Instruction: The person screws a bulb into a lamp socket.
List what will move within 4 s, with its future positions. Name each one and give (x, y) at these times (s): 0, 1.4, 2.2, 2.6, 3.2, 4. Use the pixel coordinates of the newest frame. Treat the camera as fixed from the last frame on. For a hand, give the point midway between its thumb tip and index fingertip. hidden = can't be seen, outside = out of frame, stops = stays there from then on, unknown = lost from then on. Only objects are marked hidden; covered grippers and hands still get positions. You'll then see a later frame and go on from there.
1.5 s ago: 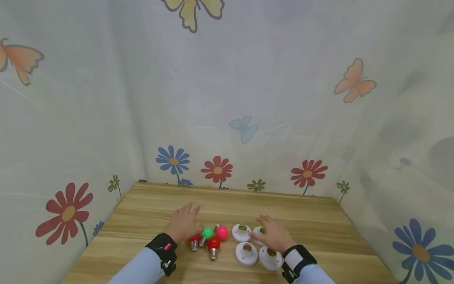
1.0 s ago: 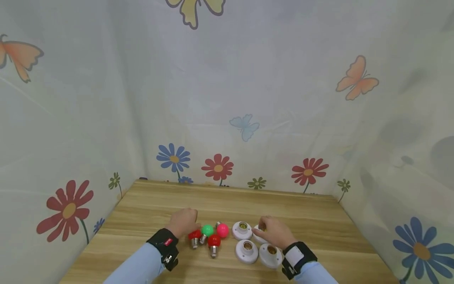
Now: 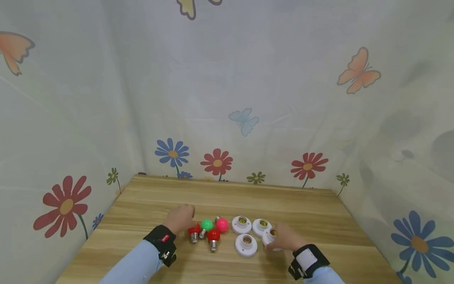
white lamp socket: (270, 237) (235, 213) stops
red light bulb: (194, 231) (195, 228) (235, 195) (236, 203) stops
left hand: (199, 220) (201, 226) (240, 193) (241, 202) stops
right hand: (272, 236) (235, 212) stops

